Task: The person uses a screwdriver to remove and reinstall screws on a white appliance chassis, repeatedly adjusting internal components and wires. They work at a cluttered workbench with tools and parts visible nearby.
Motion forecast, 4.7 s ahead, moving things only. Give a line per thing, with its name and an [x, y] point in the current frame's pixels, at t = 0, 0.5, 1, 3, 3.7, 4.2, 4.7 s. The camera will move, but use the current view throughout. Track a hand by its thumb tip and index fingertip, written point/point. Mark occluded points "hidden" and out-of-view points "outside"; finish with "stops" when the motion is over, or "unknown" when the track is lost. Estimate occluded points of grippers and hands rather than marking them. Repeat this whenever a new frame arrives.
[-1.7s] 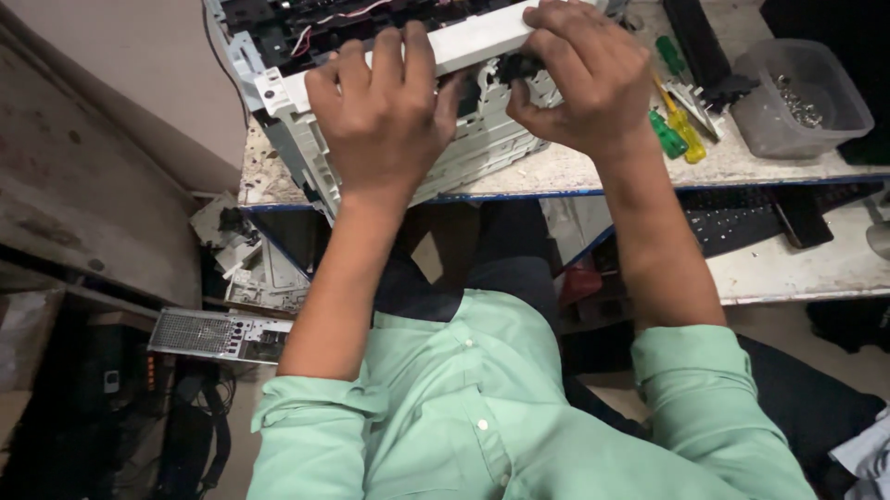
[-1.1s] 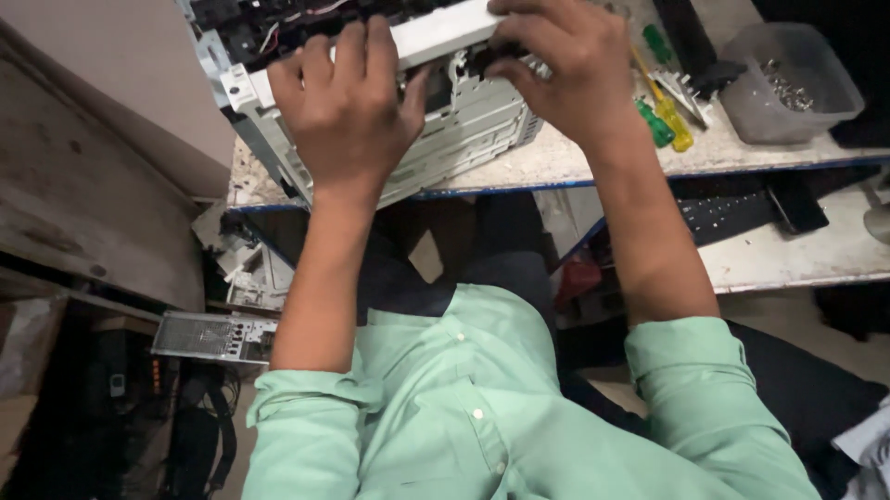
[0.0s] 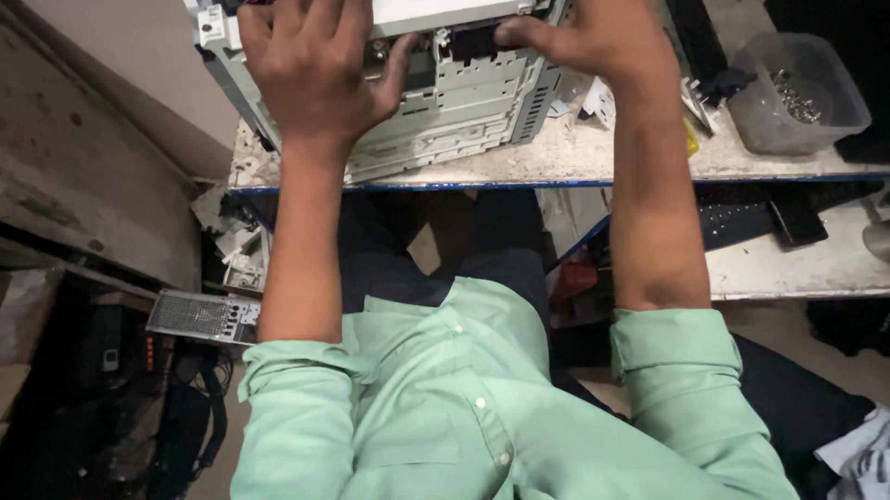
left hand: [387, 50]/outside [468, 44]/outside [466, 50]/outside [440, 62]/[415, 49] [446, 40]/outside [431, 48]/[415, 4] [447, 69]/[434, 41]

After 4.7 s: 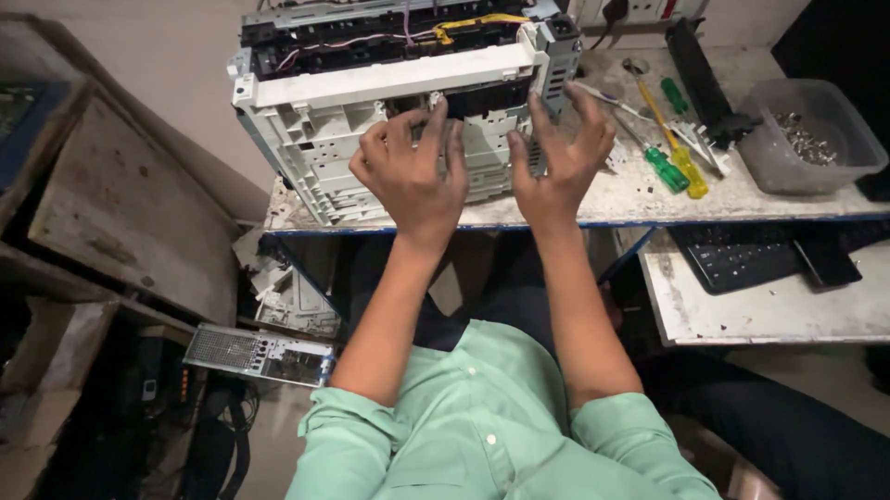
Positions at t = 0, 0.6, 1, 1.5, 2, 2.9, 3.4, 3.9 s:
left hand: [457, 126]/[444, 102] [462, 119]/[443, 98] [464, 134]/[449, 109] [451, 127]/[444, 92] [453, 127]/[454, 62] [433, 124]/[457, 62] [455, 116]/[449, 78] unknown
right hand: [510, 135]/[531, 95] [526, 116]/[534, 108] [535, 118]/[548, 100] [517, 129]/[537, 92] [515, 127]/[546, 103] [522, 111]/[546, 110] [524, 108]/[553, 108] [527, 109]/[555, 107]

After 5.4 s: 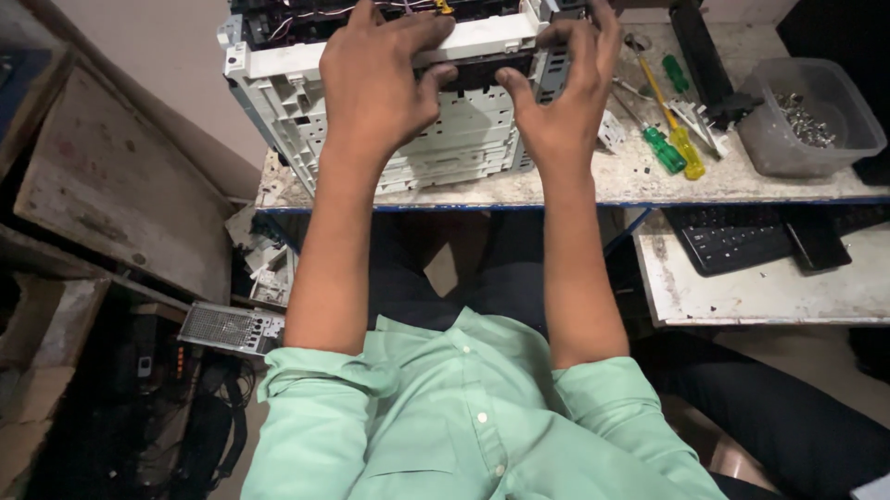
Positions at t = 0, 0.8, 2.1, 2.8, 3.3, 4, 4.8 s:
white printer chassis: [396, 76] [408, 60] [411, 75] [421, 89] [423, 101] [428, 105] [429, 79]
small black plastic cover: [485, 72] [479, 94] [504, 116] [518, 115] [514, 115] [515, 112] [515, 123]
left hand: [447, 75]/[443, 25] [449, 113]/[408, 31] [463, 118]/[424, 48] [474, 127]/[429, 63] [466, 126]/[429, 68] [479, 126]/[426, 67] [474, 120]/[429, 63]
right hand: [499, 71]/[547, 46] [502, 83]/[512, 75] [529, 112]/[541, 105] [535, 138]/[562, 108] [528, 128]/[563, 111] [529, 120]/[568, 98] [511, 133]/[563, 117]

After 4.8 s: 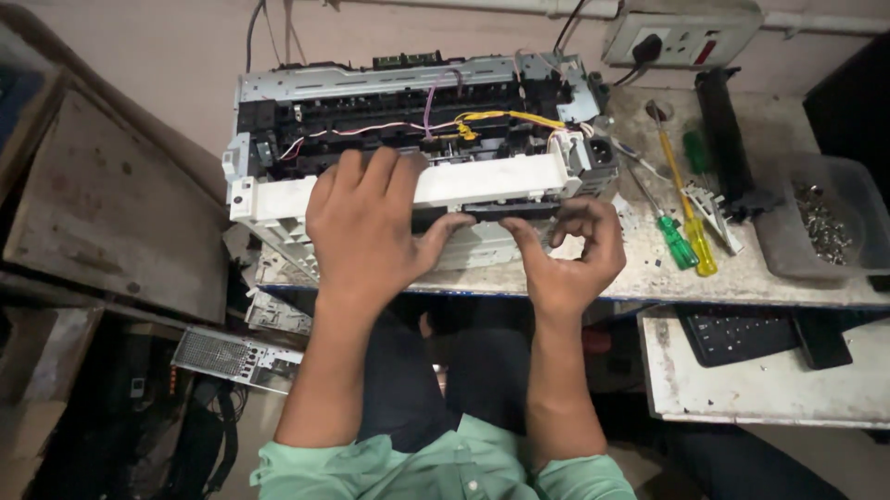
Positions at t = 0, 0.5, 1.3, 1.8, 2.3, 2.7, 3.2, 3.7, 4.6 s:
white printer chassis: [417, 174] [419, 171] [417, 182] [418, 198] [413, 196] [418, 191] [418, 191] [414, 182] [418, 191]
small black plastic cover: [510, 212] [507, 214] [511, 207] [513, 191] [508, 190] [510, 187] [510, 182] [512, 168] [511, 174]
long green-handled screwdriver: [667, 226] [667, 226] [667, 226] [667, 226] [667, 226] [667, 226] [667, 226] [667, 226] [696, 222]
left hand: [465, 218]/[417, 158] [467, 220]/[420, 159] [476, 216]/[422, 160] [481, 219]/[421, 167] [476, 210]/[420, 165] [474, 207]/[423, 157] [472, 200]/[419, 159] [475, 179]/[418, 134] [465, 193]/[429, 141]
right hand: [506, 216]/[564, 208] [512, 217]/[561, 211] [514, 208]/[566, 207] [523, 201]/[583, 188] [511, 203]/[582, 137] [535, 200]/[585, 141] [533, 191]/[582, 130] [563, 164]/[616, 106] [694, 227]/[711, 221]

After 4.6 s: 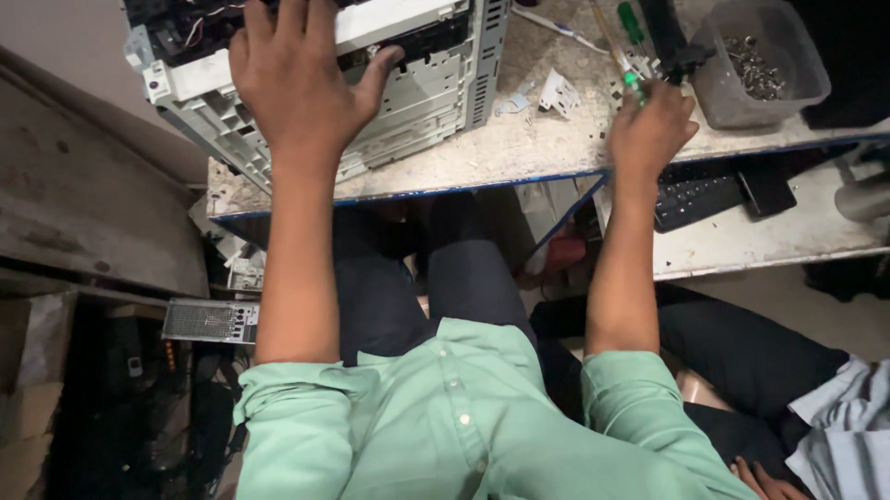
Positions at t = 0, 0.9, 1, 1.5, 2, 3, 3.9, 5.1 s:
long green-handled screwdriver: [631, 83] [539, 119] [539, 117] [537, 122] [537, 123] [504, 123] [494, 164] [474, 136]
small metal screw: hidden hidden hidden hidden hidden [455, 120] [421, 59] [421, 36]
left hand: [382, 62]/outside [389, 58]/[326, 5] [388, 57]/[325, 7] [384, 52]/[325, 8] [381, 51]/[325, 9] [453, 141]/[448, 111] [407, 63]/[429, 60] [420, 51]/[446, 44]
right hand: [632, 92]/[647, 82] [525, 125]/[542, 110] [528, 123]/[543, 113] [522, 128]/[539, 118] [520, 134]/[537, 121] [458, 129]/[464, 122] [489, 178]/[490, 136] [469, 158]/[467, 110]

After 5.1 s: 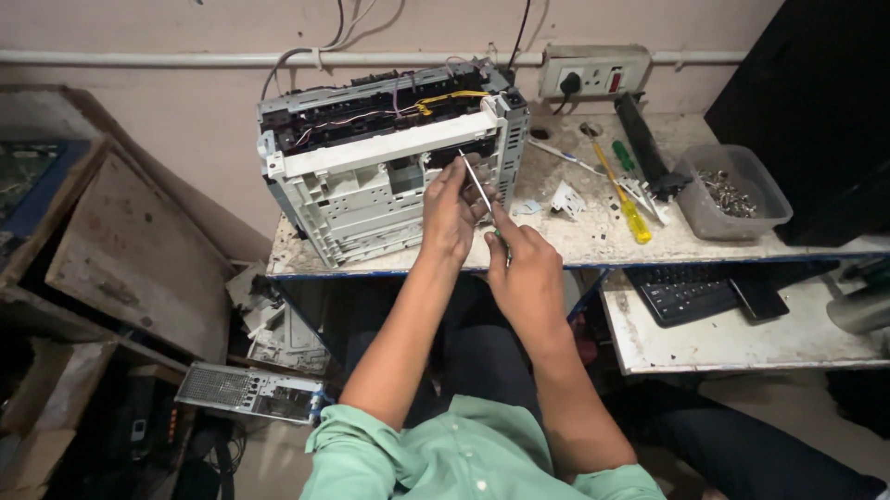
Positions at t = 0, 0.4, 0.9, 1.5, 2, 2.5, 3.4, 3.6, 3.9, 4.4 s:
long green-handled screwdriver: [496, 222] [494, 220] [494, 220] [497, 222] [494, 224] [499, 220] [500, 219] [500, 217] [497, 211] [493, 199]
small metal screw: [460, 151] [461, 152] [461, 152] [461, 152] [458, 152] [457, 148] [457, 151] [456, 151] [453, 146] [448, 136]
left hand: [458, 162]/[477, 160] [460, 162]/[478, 159] [458, 161]/[478, 157] [458, 159]/[479, 157] [471, 179]/[484, 180] [469, 175]/[486, 173] [470, 175]/[484, 176] [471, 171]/[486, 176] [467, 170]/[484, 173] [458, 158]/[452, 156]
right hand: [492, 238]/[493, 203] [491, 237]/[493, 203] [491, 235]/[494, 203] [491, 227]/[493, 194] [486, 252]/[500, 213] [503, 251]/[518, 241] [507, 262]/[540, 260] [509, 258]/[544, 253] [512, 253]/[536, 253] [507, 236]/[532, 229]

